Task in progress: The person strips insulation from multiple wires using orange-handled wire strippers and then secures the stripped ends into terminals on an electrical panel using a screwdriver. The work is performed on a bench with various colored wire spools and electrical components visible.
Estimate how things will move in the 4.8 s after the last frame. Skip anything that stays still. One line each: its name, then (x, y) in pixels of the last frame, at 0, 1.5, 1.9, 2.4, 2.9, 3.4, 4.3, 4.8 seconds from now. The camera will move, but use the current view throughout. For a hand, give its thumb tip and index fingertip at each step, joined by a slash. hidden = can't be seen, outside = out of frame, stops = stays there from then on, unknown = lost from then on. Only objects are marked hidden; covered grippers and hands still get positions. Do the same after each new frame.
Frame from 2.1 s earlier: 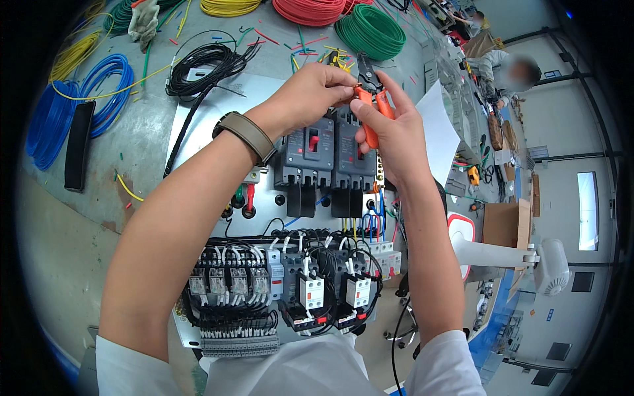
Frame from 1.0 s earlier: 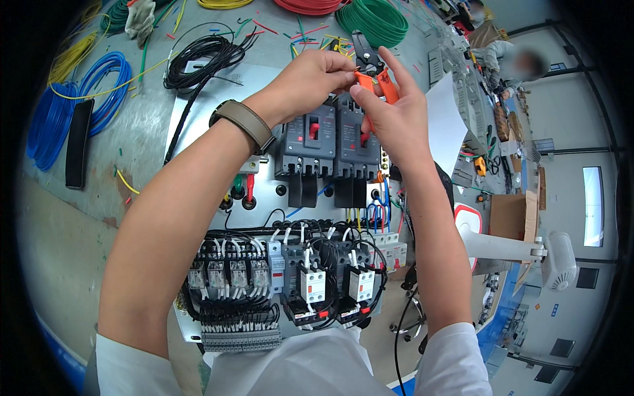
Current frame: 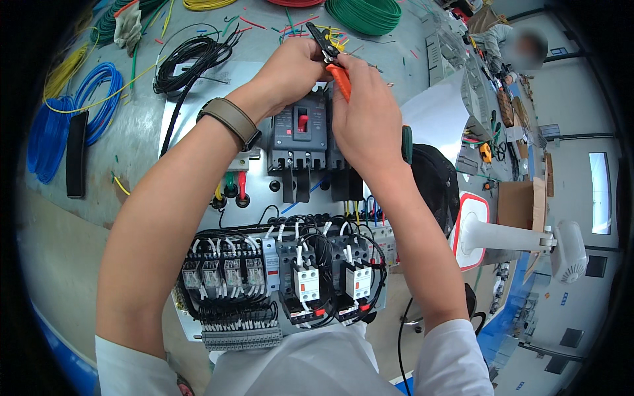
orange-handled wire strippers: (335, 65) (393, 78) (368, 115) (362, 114) (355, 109) (358, 106) (345, 116) (328, 92)
left hand: (335, 68)/(345, 64) (337, 57)/(341, 55) (330, 62)/(338, 63) (329, 62)/(335, 62) (330, 65)/(336, 65) (334, 66)/(339, 66) (327, 62)/(337, 62) (332, 41)/(343, 61)
right hand: (340, 87)/(344, 61) (416, 76)/(370, 73) (389, 103)/(341, 106) (386, 96)/(336, 109) (376, 87)/(324, 106) (376, 87)/(334, 104) (359, 98)/(310, 116) (321, 87)/(290, 84)

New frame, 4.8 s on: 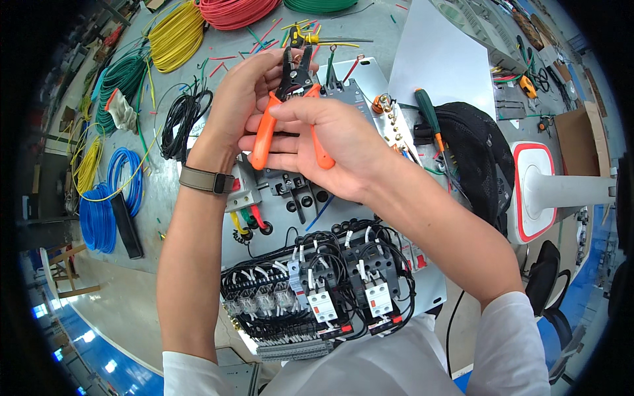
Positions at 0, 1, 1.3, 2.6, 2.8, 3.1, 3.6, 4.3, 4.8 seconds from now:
orange-handled wire strippers: (293, 101) (290, 99) (290, 100) (297, 88) (298, 87) (299, 87) (294, 89) (296, 91) (302, 88)
left hand: (276, 47)/(306, 57) (290, 52)/(310, 67) (295, 48)/(315, 68) (297, 48)/(310, 64) (302, 46)/(314, 63) (305, 45)/(316, 63) (305, 46)/(314, 63) (297, 42)/(313, 68) (295, 41)/(314, 66)
right hand: (278, 103)/(255, 112) (275, 95)/(254, 102) (276, 93)/(252, 100) (288, 75)/(259, 94) (290, 77)/(261, 88) (293, 74)/(264, 89) (288, 78)/(259, 87) (288, 74)/(262, 93) (290, 70)/(275, 94)

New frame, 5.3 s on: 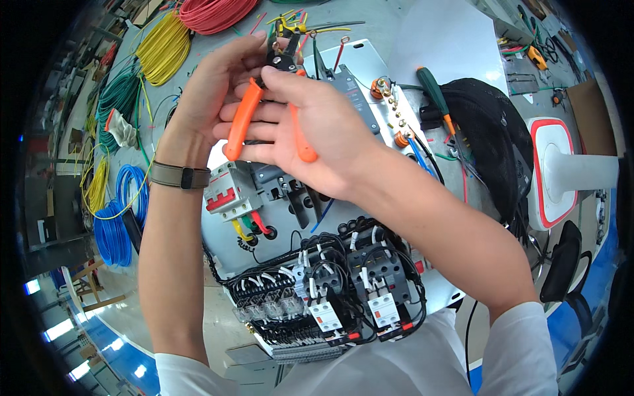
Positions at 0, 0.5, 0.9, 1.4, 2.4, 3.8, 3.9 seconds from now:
orange-handled wire strippers: (276, 87) (290, 119) (325, 102) (316, 95) (308, 98) (385, 118) (386, 118)
left hand: (254, 35)/(287, 49) (246, 42)/(284, 40) (253, 45)/(281, 43) (246, 48)/(276, 48) (246, 49)/(275, 46) (278, 50)/(288, 50) (280, 50)/(290, 50)
right hand: (271, 68)/(235, 90) (285, 95)/(264, 139) (325, 73)/(306, 130) (317, 70)/(294, 121) (297, 86)/(304, 129) (375, 110)/(355, 142) (376, 111)/(356, 143)

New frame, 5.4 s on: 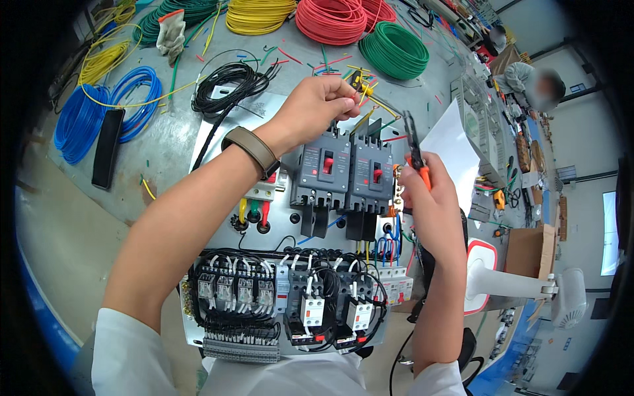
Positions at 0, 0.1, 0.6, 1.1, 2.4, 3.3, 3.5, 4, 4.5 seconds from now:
orange-handled wire strippers: (418, 167) (411, 161) (394, 148) (392, 148) (386, 164) (374, 129) (372, 127) stops
short red wire: (349, 103) (351, 104) (362, 110) (367, 109) (353, 102) (346, 104) stops
left hand: (353, 101)/(358, 102) (356, 102)/(361, 102) (365, 105)/(370, 103) (367, 108)/(372, 105) (354, 93)/(366, 103) (347, 94)/(360, 107) (345, 96)/(358, 108) (340, 100)/(356, 109) (338, 102)/(354, 108)
right hand: (406, 169)/(406, 164) (400, 160)/(408, 152) (384, 152)/(400, 144) (382, 149)/(396, 153) (389, 151)/(369, 166) (371, 127)/(361, 138) (366, 127)/(358, 134) (368, 132)/(358, 135) (363, 127)/(354, 139)

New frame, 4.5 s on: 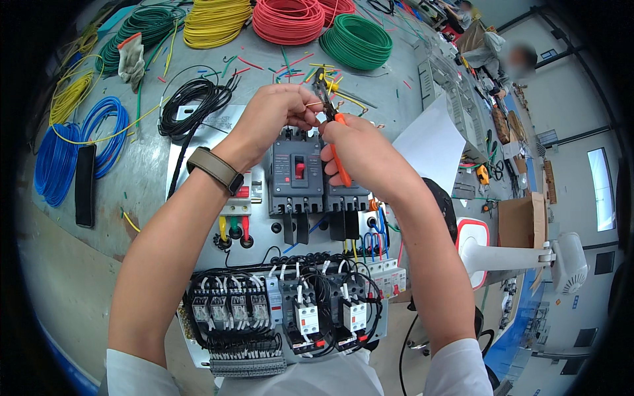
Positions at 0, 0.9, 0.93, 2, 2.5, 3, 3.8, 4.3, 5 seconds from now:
orange-handled wire strippers: (334, 123) (334, 122) (334, 123) (341, 153) (338, 161) (334, 152) (331, 149) (329, 150) (353, 129)
left hand: (300, 105)/(318, 108) (299, 107)/(317, 108) (299, 106)/(316, 108) (298, 101)/(314, 107) (297, 99)/(313, 105) (296, 101)/(310, 107) (292, 102)/(308, 108) (295, 98)/(309, 105) (315, 104)/(324, 105)
right hand: (329, 126)/(322, 140) (326, 130)/(323, 145) (325, 132)/(323, 144) (363, 131)/(306, 139) (358, 137)/(312, 147) (350, 137)/(327, 136) (343, 139)/(326, 139) (345, 137)/(323, 140) (355, 113)/(359, 147)

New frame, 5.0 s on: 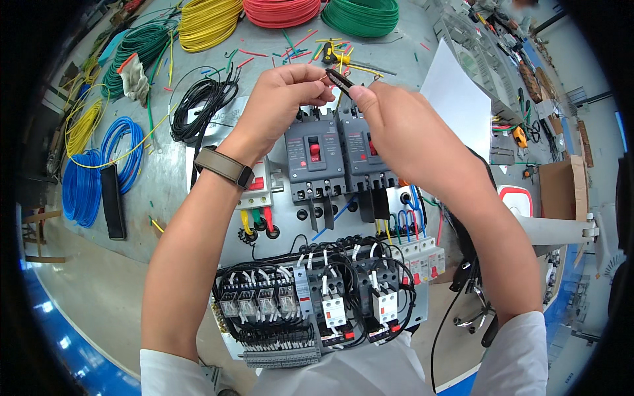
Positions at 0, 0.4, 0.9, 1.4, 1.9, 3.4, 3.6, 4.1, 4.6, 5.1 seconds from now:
orange-handled wire strippers: (363, 100) (365, 115) (363, 119) (364, 113) (362, 115) (373, 134) (373, 145) (355, 166) (361, 162) (364, 164)
short red wire: (322, 80) (321, 80) (322, 80) (321, 78) hidden (327, 82) (316, 88) (325, 84) (327, 94) (327, 94)
left hand: (319, 81)/(331, 81) (320, 81)/(332, 81) (322, 82)/(332, 80) (321, 79)/(332, 78) (322, 79)/(332, 76) (318, 69)/(326, 70) (314, 67)/(321, 68) (311, 61)/(324, 72) (292, 66)/(293, 64) (315, 80)/(319, 73)
right hand: (359, 83)/(375, 118) (373, 82)/(338, 121) (364, 83)/(351, 128) (372, 84)/(340, 121) (370, 81)/(337, 122) (387, 97)/(345, 137) (387, 111)/(344, 147) (369, 136)/(332, 169) (372, 137)/(335, 162) (371, 140)/(335, 164)

